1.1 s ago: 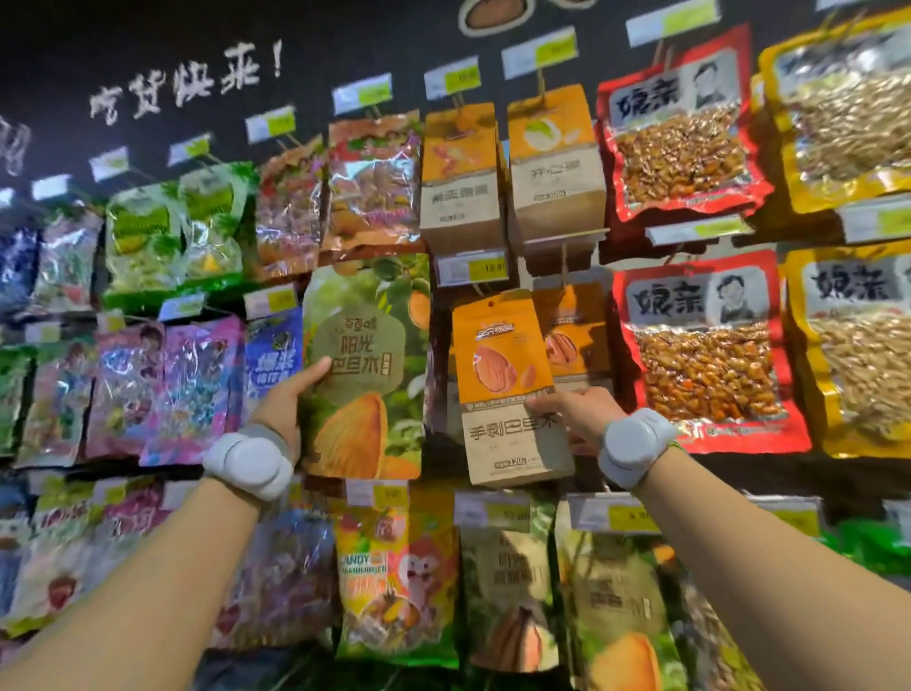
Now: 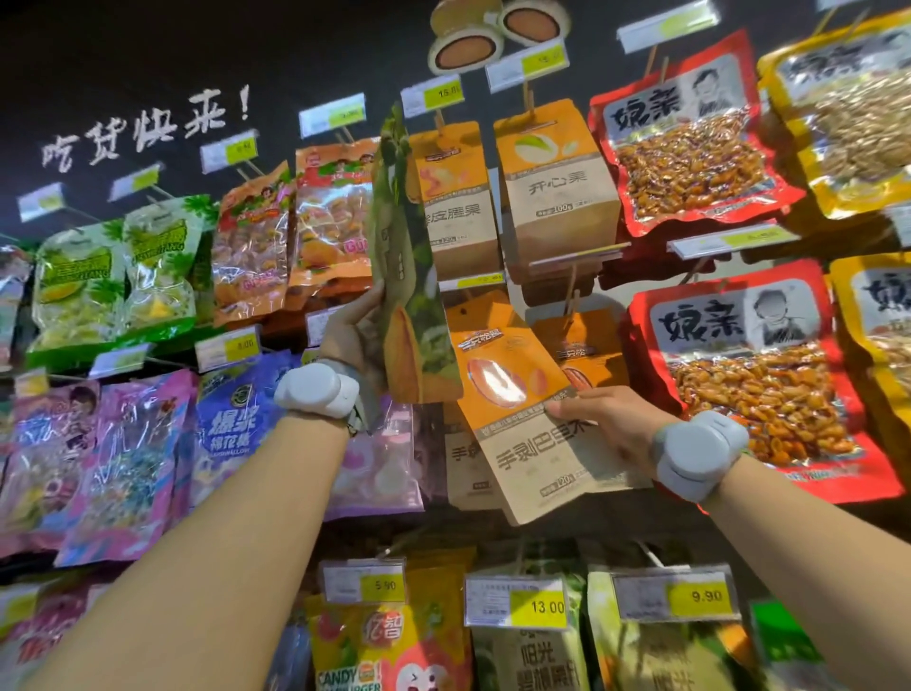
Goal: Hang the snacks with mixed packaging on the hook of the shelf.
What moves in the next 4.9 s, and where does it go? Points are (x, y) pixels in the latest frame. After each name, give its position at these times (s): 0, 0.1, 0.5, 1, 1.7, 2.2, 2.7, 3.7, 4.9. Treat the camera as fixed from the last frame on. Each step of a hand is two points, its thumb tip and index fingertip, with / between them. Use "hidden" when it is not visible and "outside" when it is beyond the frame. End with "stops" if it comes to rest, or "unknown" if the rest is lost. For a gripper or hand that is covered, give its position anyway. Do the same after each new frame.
green almond pouch: (412, 286) (418, 275) (425, 280) (417, 284) (450, 331) (472, 377) (535, 467) outside outside
orange and beige almond package: (515, 406) (513, 402) (516, 411) (512, 418) (501, 475) (522, 538) stops
9.90 price tag holder: (675, 594) (675, 594) (675, 594) (675, 594) (675, 594) (675, 594) (675, 594) (684, 595) (681, 559)
12.80 price tag holder: (475, 277) (475, 276) (480, 279) (476, 279) hidden hidden (470, 305) stops
right hand: (543, 410)/(544, 420) (537, 408)/(539, 418) (531, 414)/(540, 424) (526, 409)/(536, 418) (519, 400)/(541, 409) (490, 407)/(505, 414) (529, 465)/(533, 446) outside outside

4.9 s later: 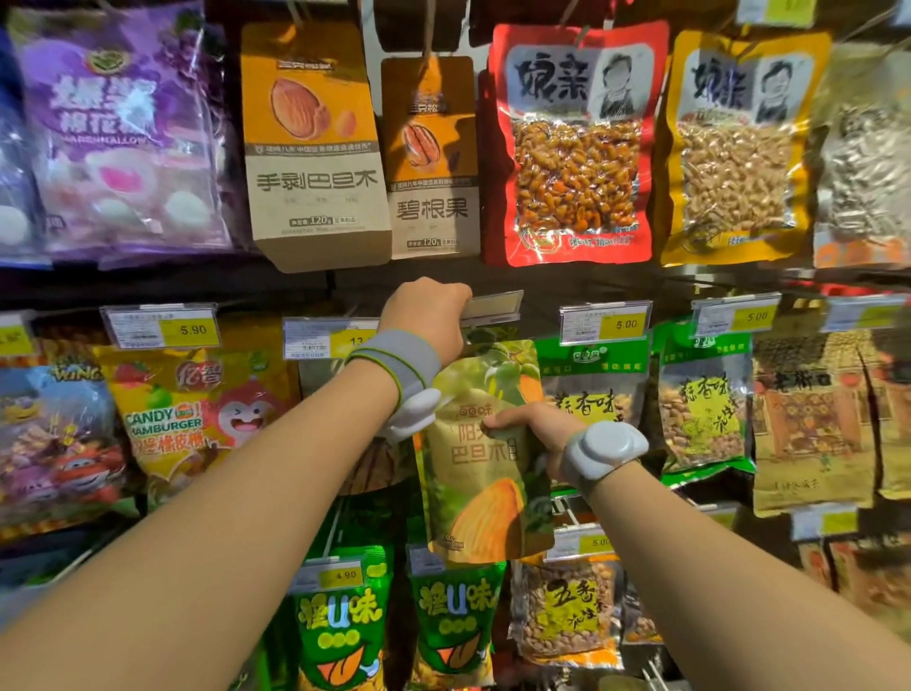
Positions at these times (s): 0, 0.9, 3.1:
green almond pouch: (481, 453) (474, 434) (477, 437)
9.90 price tag holder: (487, 308) (489, 311) (472, 331)
left hand: (449, 308)/(457, 302) (450, 313)/(459, 305) (420, 421)/(407, 355)
right hand: (479, 423)/(487, 425) (474, 399)/(484, 404) (551, 427)/(568, 442)

